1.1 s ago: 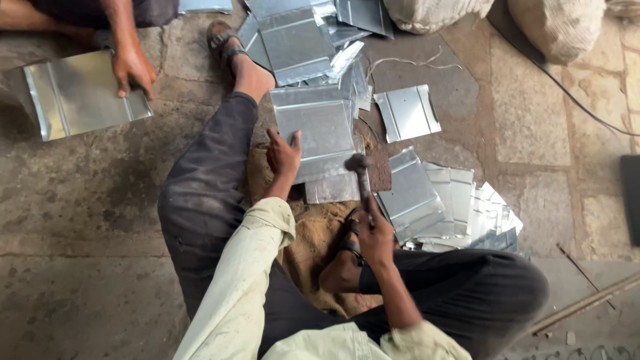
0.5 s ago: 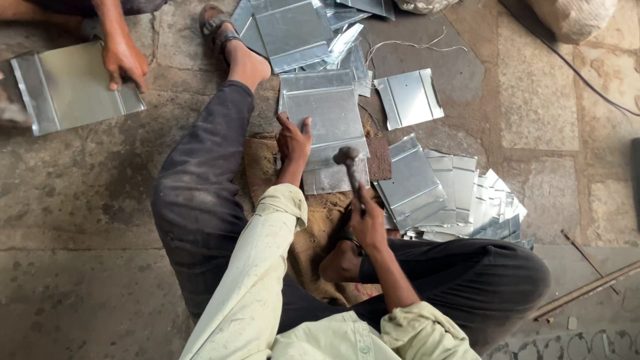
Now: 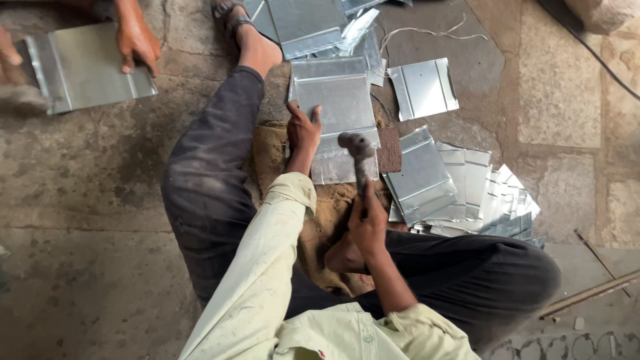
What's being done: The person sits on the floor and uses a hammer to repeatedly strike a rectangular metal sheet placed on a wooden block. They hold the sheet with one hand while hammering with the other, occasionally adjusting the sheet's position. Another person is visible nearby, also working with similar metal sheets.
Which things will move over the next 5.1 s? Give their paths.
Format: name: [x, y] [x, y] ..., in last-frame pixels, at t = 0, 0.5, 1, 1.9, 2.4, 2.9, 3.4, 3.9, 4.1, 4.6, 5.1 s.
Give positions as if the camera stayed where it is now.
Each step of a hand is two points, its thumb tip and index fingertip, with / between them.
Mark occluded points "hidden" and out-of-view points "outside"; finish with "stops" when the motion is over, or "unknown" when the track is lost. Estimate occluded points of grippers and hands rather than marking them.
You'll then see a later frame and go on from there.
metal hammer: [361, 175] [348, 176] [352, 181] [364, 182] [371, 176] [358, 188] stops
ribbed rectangular metal sheet: [333, 104] [334, 107] [332, 106] [316, 113] [320, 96] [383, 42] stops
left hand: [318, 110]/[294, 104] [313, 106]/[294, 101] [312, 111]/[293, 106] [292, 118]/[274, 116] [284, 100]/[255, 91] [295, 123]/[277, 117] [340, 250]/[335, 235] [422, 323]/[426, 284] [419, 345]/[425, 297] [335, 211]/[336, 180] [305, 216]/[313, 180]
right hand: [357, 198]/[364, 176] [350, 195]/[356, 173] [359, 195]/[364, 177] [364, 196]/[365, 193] [370, 193]/[383, 189] [383, 193]/[391, 190] [386, 202]/[397, 198] [404, 186]/[409, 181] [417, 170]/[424, 167] [407, 195]/[432, 199] [412, 202]/[428, 210]

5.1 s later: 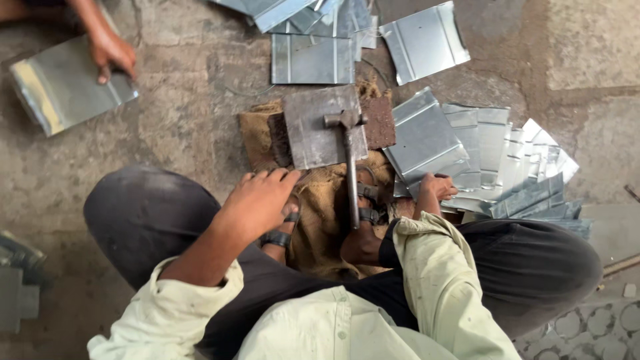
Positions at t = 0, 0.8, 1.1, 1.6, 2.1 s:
metal hammer: [351, 163] [351, 163] [358, 159] [369, 153] [376, 185]
ribbed rectangular metal sheet: [425, 139] [453, 55] [312, 111] [304, 101] [321, 99]
left hand: [293, 212]/[297, 172] [326, 145]/[303, 130] [268, 114]/[269, 111] [272, 112]/[257, 119] [296, 101]/[272, 106]
right hand: [428, 170]/[448, 176] [463, 94]/[449, 107] [341, 125]/[346, 119] [360, 170]/[372, 166] [368, 187]/[369, 191]

